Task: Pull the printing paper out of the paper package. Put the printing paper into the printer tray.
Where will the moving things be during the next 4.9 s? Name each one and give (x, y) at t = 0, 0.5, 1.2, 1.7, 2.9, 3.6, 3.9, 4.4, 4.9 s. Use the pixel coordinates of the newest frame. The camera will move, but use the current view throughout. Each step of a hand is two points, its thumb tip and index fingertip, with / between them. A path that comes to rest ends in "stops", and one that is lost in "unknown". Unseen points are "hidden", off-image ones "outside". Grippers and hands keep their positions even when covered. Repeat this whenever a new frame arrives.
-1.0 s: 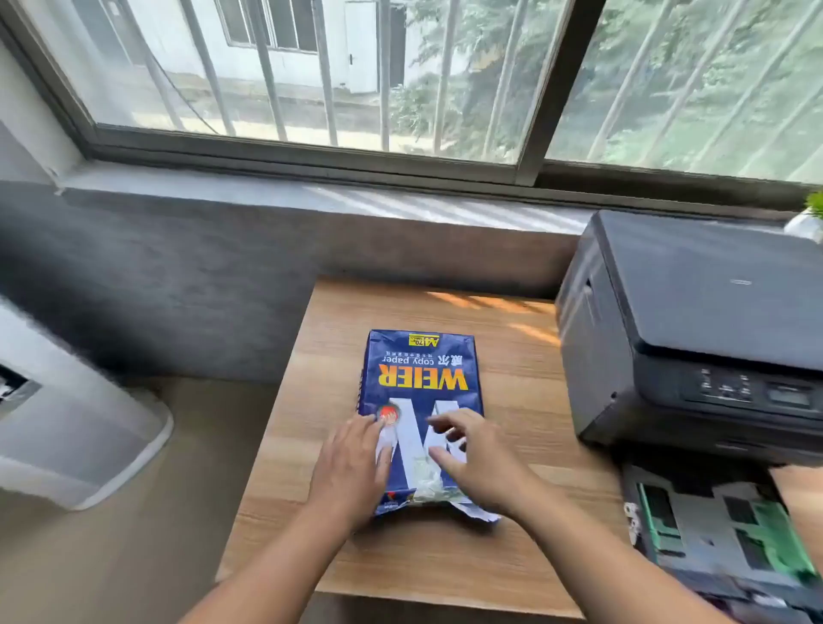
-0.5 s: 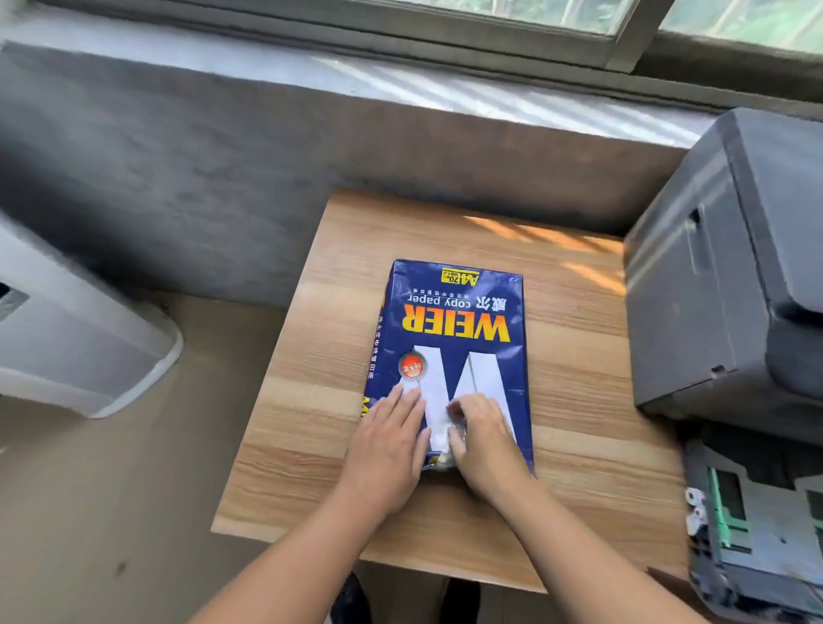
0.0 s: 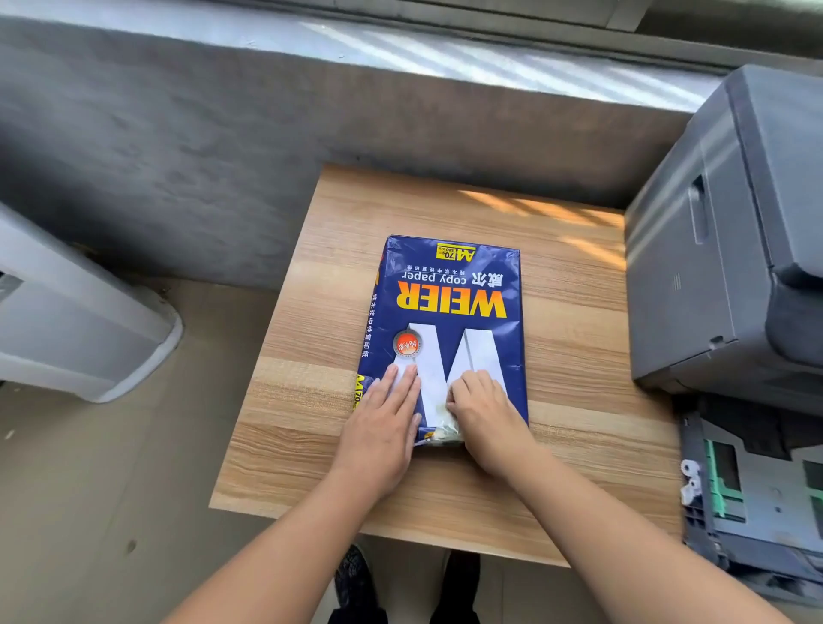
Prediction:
stack of white printing paper: hidden hidden (469, 458) (464, 458) (445, 485) (475, 604) outside outside outside
left hand: (417, 414)/(411, 378) (420, 415)/(415, 372) (420, 417)/(414, 373) (417, 415)/(411, 376) (412, 419)/(408, 379) (400, 486)/(372, 449) outside/(400, 535) (776, 591)/(726, 510) (815, 540)/(758, 483)
right hand: (466, 414)/(459, 410) (459, 492)/(448, 480) (497, 452)/(507, 444) (498, 439)/(513, 438) (507, 537)/(496, 520) outside/(544, 596) outside outside outside

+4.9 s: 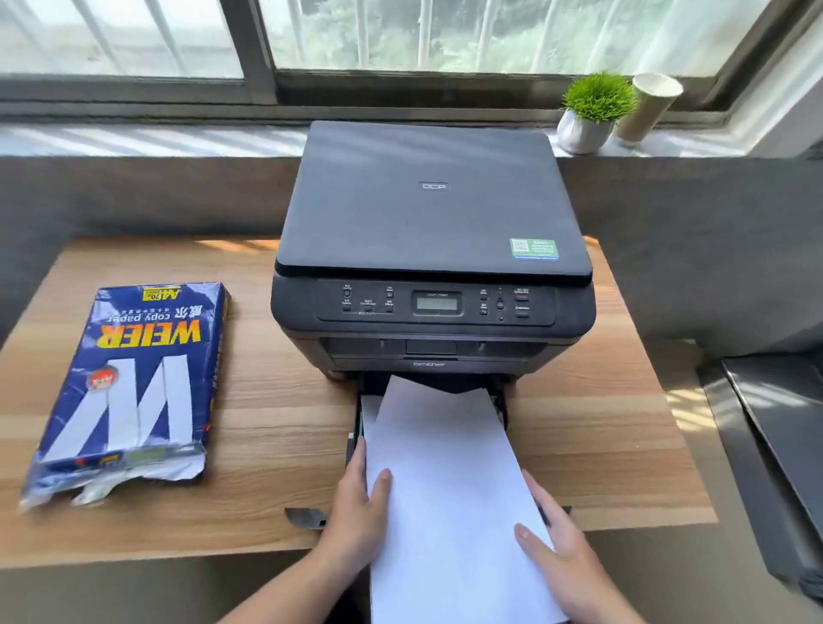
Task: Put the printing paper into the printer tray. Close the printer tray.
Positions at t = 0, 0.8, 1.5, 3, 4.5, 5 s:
stack of white printing paper: (450, 504) (456, 474) (444, 480) (426, 425) stops
black printer paper tray with green guides: (437, 431) (437, 431) (437, 431) (429, 458) (431, 461) (430, 453)
left hand: (385, 471)/(363, 435) (392, 456)/(378, 418) (387, 483)/(397, 478) (363, 479)/(349, 468) (362, 488)/(373, 462) (361, 468)/(371, 451)
right hand: (517, 529)/(517, 472) (520, 493)/(519, 442) (508, 508)/(508, 459) (494, 473)/(516, 456) (501, 466)/(501, 471) (496, 448)/(500, 451)

